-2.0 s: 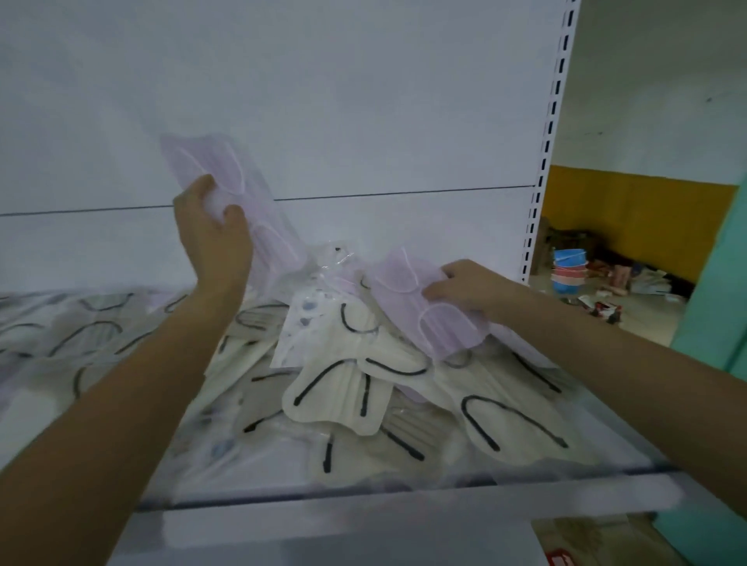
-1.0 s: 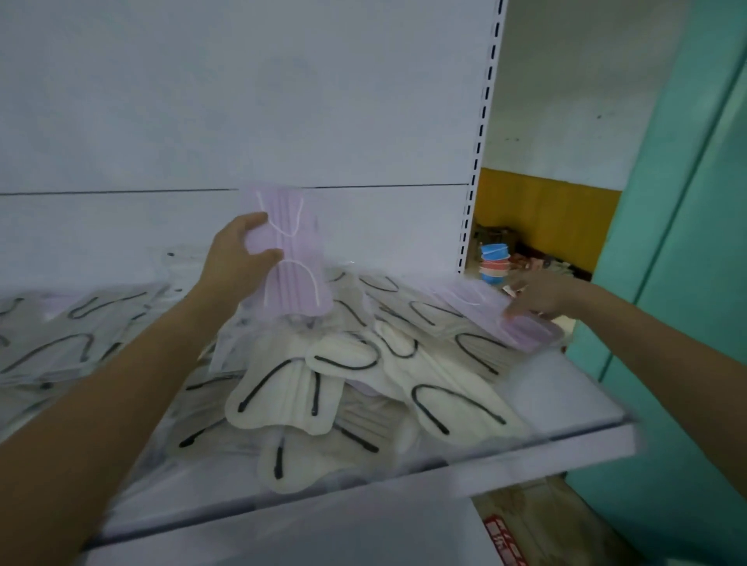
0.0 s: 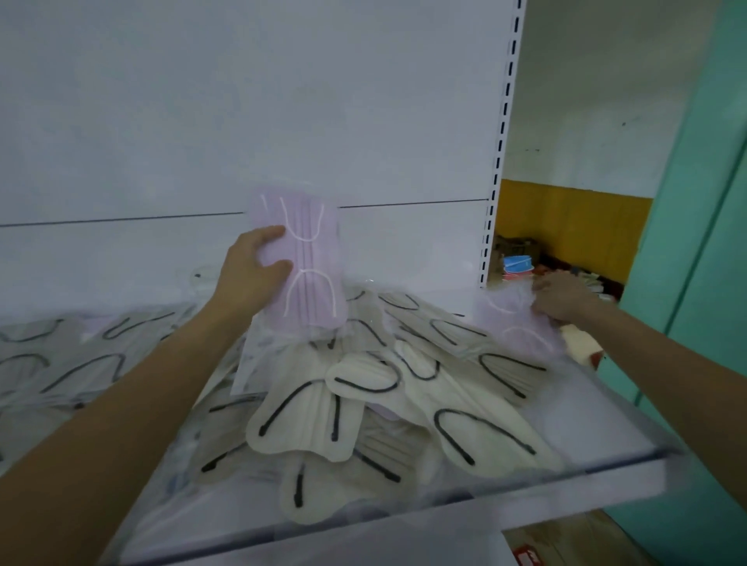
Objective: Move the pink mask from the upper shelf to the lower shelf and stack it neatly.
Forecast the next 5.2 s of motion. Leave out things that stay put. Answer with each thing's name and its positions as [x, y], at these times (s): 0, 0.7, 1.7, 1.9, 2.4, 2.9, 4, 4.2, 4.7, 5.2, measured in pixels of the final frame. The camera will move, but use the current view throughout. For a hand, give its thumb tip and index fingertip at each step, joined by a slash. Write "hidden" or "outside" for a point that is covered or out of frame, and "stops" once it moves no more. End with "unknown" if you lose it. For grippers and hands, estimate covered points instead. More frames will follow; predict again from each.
stack of pink masks: [300, 261] [208, 262] [134, 277] [129, 283] [196, 235] outside outside outside outside outside
pink mask: hidden hidden [326, 289] [309, 263] [224, 227] hidden hidden hidden hidden hidden
small bunch of pink masks: hidden hidden hidden hidden hidden hidden hidden hidden [61, 256] outside
left hand: [285, 257]/[278, 222] [188, 264]/[168, 227] [97, 289]/[84, 252] [91, 294]/[75, 256] [177, 246]/[145, 205] outside outside outside outside outside
right hand: [539, 305]/[535, 301] [313, 266]/[320, 239] [324, 292]/[317, 255] [310, 269]/[313, 229] [227, 221]/[253, 206] [166, 294]/[176, 267] [111, 330]/[137, 300] [97, 342]/[123, 326] [101, 228]/[105, 207] [21, 145]/[17, 121]

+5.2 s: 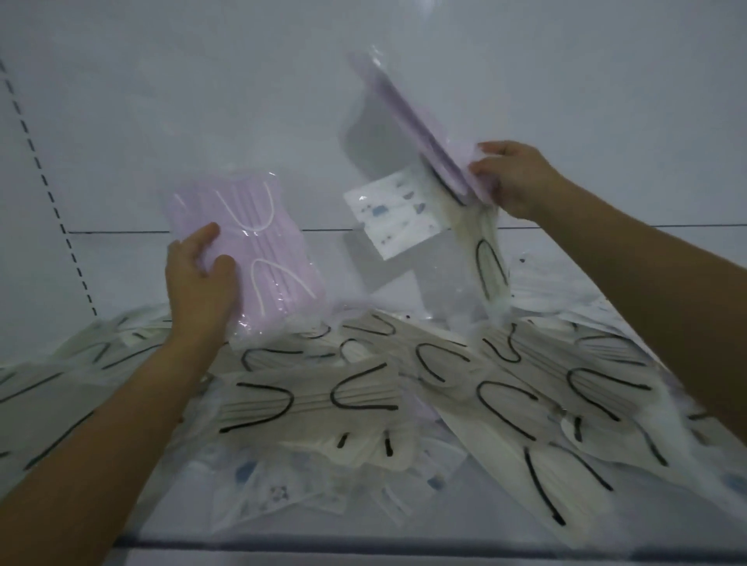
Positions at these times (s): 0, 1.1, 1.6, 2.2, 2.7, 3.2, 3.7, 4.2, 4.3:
stack of pink masks: [249, 250] [225, 280] [230, 259] outside outside outside [250, 514] [245, 536] [245, 536]
small bunch of pink masks: [423, 131] [364, 260] hidden hidden hidden hidden hidden hidden hidden
left hand: [222, 256]/[217, 221] [198, 271]/[193, 247] [197, 279]/[159, 219] outside outside outside/[189, 564] [232, 561]/[227, 538] outside outside
right hand: [470, 165]/[471, 145] [377, 253]/[377, 213] [254, 267]/[306, 217] outside/[133, 519] outside outside [240, 557]/[259, 524] outside outside

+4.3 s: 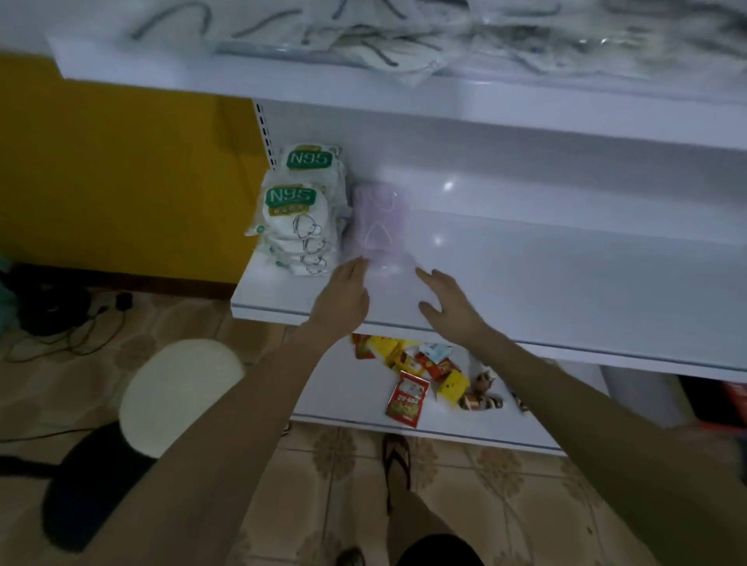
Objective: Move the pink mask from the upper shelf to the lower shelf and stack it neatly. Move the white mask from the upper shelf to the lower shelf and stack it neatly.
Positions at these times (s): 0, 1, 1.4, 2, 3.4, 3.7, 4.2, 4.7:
white mask: hidden hidden hidden hidden [248, 15] [265, 21] outside hidden
left hand: [361, 287]/[363, 255] outside outside [220, 5]/outside outside outside outside outside
right hand: [419, 302]/[418, 269] [694, 8]/outside outside [270, 23]/outside outside [279, 26]/outside outside outside

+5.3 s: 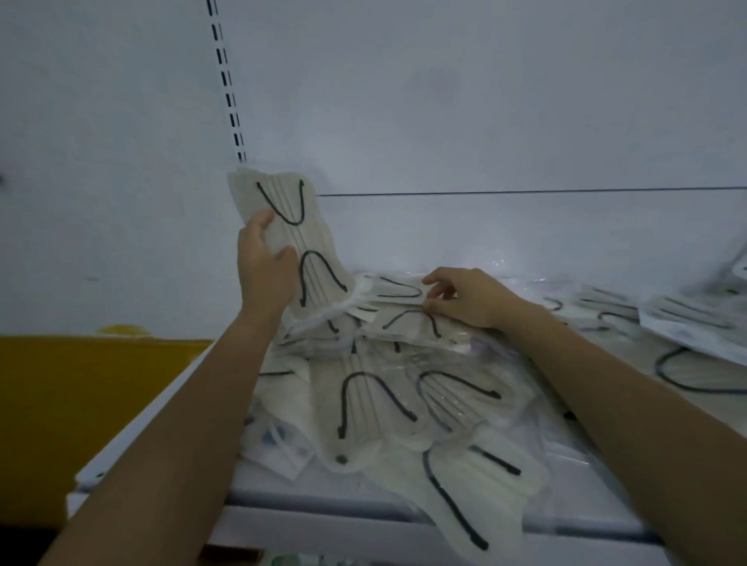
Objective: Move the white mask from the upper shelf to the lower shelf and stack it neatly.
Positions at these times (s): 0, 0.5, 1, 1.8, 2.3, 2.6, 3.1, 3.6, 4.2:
stack of white masks: [294, 242] [280, 237] [286, 237] [204, 215] [196, 195] [171, 181] [233, 268] [161, 278] [159, 288]
white mask: hidden [439, 306] [448, 251] hidden hidden hidden hidden hidden hidden
small bunch of white masks: hidden hidden [311, 331] [311, 312] [313, 320] [310, 312] [311, 209] hidden hidden
small bunch of white masks: hidden hidden hidden hidden hidden hidden hidden [304, 328] [285, 229]
left hand: [286, 245]/[267, 209] [271, 241]/[251, 202] [274, 236]/[259, 201] [195, 246]/[155, 195] [199, 238]/[147, 195] [157, 209]/[100, 156] [203, 234]/[193, 214] [140, 286]/[115, 257] [127, 282]/[89, 244]
right hand: [419, 305]/[420, 283] [430, 306]/[429, 276] [464, 226]/[456, 198] [320, 324]/[343, 290] [311, 332]/[340, 296] [322, 333]/[328, 277] [328, 250]/[361, 188] [300, 306]/[315, 275] [318, 239]/[317, 194]

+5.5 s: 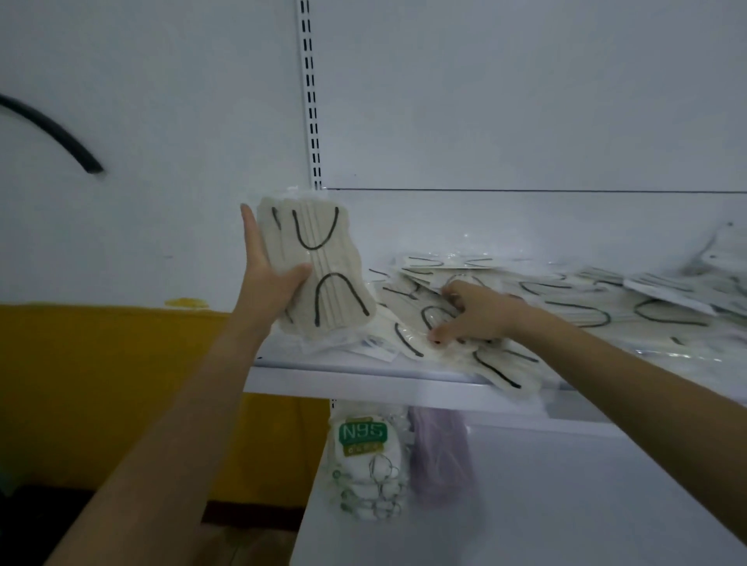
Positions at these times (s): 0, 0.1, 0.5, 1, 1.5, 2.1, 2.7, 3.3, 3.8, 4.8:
stack of white masks: [317, 268] [313, 271] [301, 288] [322, 260] [335, 217] [347, 244] [405, 259] [521, 280] [522, 477] [511, 472]
white mask: [430, 315] [424, 318] [415, 235] hidden hidden hidden hidden hidden hidden hidden
white mask: hidden hidden hidden [483, 325] [490, 319] [488, 306] [576, 245] hidden hidden hidden
left hand: [309, 264]/[249, 207] [301, 265]/[266, 216] [286, 266]/[260, 245] [314, 254]/[283, 221] [340, 221]/[288, 192] [351, 243]/[304, 214] [405, 246]/[378, 214] [525, 264]/[502, 229] [514, 503]/[435, 406] [490, 484]/[478, 451]
right hand: [425, 337]/[436, 288] [425, 338]/[430, 280] [415, 244]/[432, 191] [445, 289]/[460, 229] [506, 336]/[477, 294] [482, 299]/[503, 259] [591, 240]/[574, 196] [562, 282]/[578, 226] [581, 540]/[607, 434] [527, 478]/[519, 465]

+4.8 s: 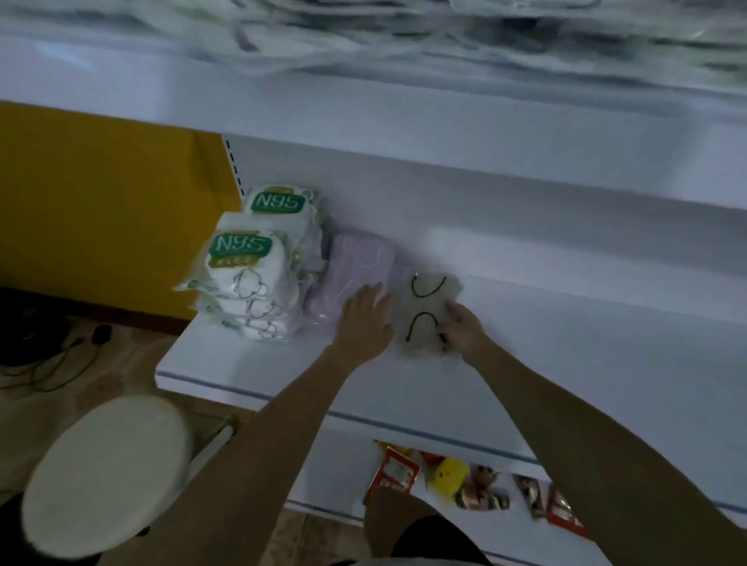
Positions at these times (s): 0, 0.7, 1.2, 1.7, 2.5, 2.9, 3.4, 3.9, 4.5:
stack of white masks: [426, 312] [409, 298] stops
bunch of white masks: outside outside outside [600, 2] outside outside outside outside outside
white mask: hidden hidden hidden hidden hidden hidden hidden [316, 14] [297, 8]
left hand: [389, 318]/[387, 284] [343, 345]/[348, 317] unknown
right hand: [442, 319]/[440, 307] [425, 355]/[420, 307] unknown

